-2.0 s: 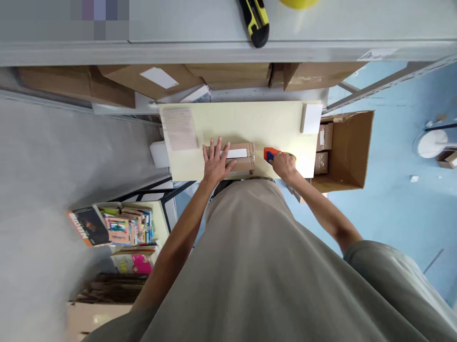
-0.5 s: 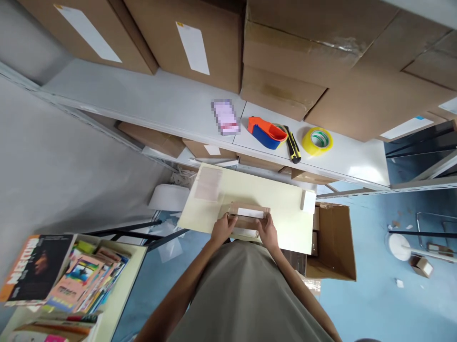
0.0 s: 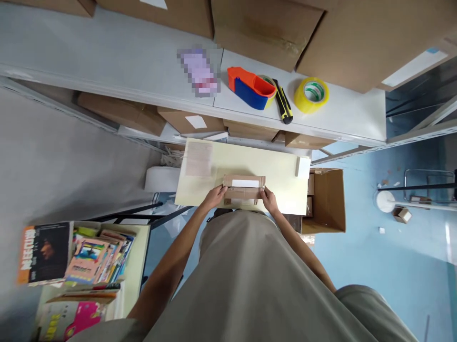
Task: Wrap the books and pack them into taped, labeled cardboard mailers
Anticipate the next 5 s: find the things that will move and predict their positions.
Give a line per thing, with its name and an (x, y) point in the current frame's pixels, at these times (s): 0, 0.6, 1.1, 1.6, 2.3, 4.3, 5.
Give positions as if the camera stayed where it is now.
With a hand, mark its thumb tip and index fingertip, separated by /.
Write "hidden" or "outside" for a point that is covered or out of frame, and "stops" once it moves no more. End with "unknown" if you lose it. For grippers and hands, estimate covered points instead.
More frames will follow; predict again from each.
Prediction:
small cardboard mailer box: (243, 189) (247, 179) (252, 165) (250, 177) stops
book wrapped in white foam: (199, 159) (199, 159) (199, 159) (199, 159) (199, 159) (187, 158) (252, 159)
left hand: (227, 187)/(226, 192) (226, 187)/(229, 179) (227, 167)/(231, 166) (237, 185)/(236, 167) (235, 181)/(235, 166) unknown
right hand: (261, 187)/(258, 190) (270, 189)/(265, 186) (283, 171)/(272, 170) (260, 178)/(273, 173) (277, 172)/(280, 169) (185, 163)/(189, 160) (260, 168)/(268, 153)

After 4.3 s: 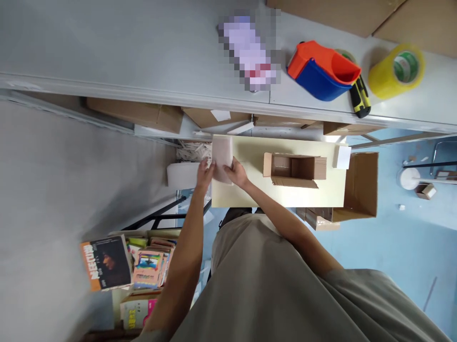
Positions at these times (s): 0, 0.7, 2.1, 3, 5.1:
small cardboard mailer box: (293, 170) (293, 170) (293, 170) (289, 167) (285, 165)
book wrapped in white foam: (222, 158) (317, 163) (291, 167) (291, 165) hidden
right hand: (222, 165)/(224, 161) (330, 175)/(330, 152) (304, 166)/(295, 165) (297, 175)/(297, 167) unknown

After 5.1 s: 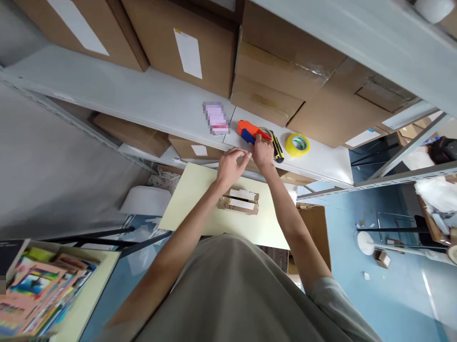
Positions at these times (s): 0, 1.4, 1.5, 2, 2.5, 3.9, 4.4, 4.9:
orange and blue tape dispenser: hidden (230, 205) (229, 206) (228, 208) (240, 197) (230, 197) (238, 195) (256, 200)
left hand: (248, 155)/(248, 159) (200, 191)/(210, 185) (200, 191)/(210, 190) (206, 193)/(211, 199) (216, 188)/(215, 195) (230, 202)/(229, 189) (230, 202)/(234, 196) (227, 204)/(232, 195)

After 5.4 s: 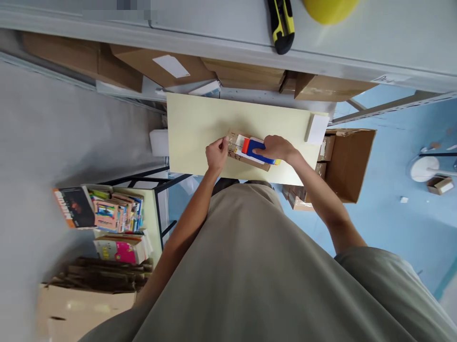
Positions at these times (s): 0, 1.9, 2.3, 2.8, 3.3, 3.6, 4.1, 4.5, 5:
small cardboard mailer box: (246, 153) hidden (220, 152) (222, 151) (228, 153) (224, 138) (226, 137) (222, 135) (222, 135)
orange and blue tape dispenser: hidden (273, 164) (261, 161) (262, 161) (257, 153) (257, 142) (256, 150) (262, 169) (270, 178)

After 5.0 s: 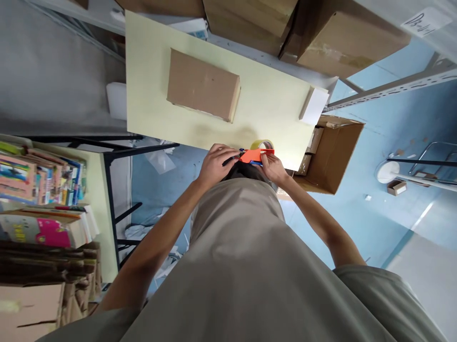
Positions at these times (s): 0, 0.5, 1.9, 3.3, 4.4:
small cardboard mailer box: (204, 86) (204, 86) (202, 83) (222, 90) (191, 73)
orange and blue tape dispenser: (256, 155) (250, 160) (265, 137) (268, 150) hidden
left hand: (237, 158)/(242, 154) (232, 157)/(231, 156) (227, 106)/(225, 108) (221, 109)/(211, 108) (225, 96)/(208, 58)
right hand: (251, 165)/(254, 156) (247, 171)/(252, 157) (259, 144)/(269, 137) (265, 157)/(267, 150) unknown

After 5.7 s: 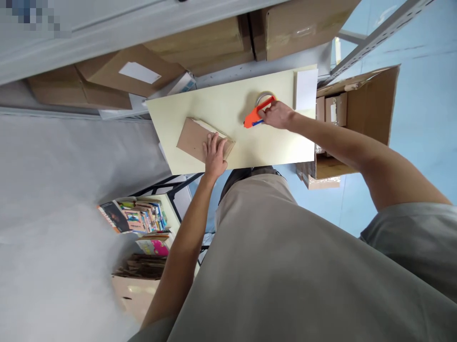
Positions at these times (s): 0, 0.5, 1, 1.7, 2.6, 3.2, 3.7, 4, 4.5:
small cardboard mailer box: (204, 142) (204, 142) (186, 148) (161, 167) (169, 157) (180, 146) (190, 143) (198, 143) (241, 124)
orange and blue tape dispenser: (259, 111) (237, 105) (205, 97) outside outside stops
left hand: (228, 161)/(228, 139) (226, 159)/(227, 139) (220, 143)/(203, 115) (97, 36)/outside unknown

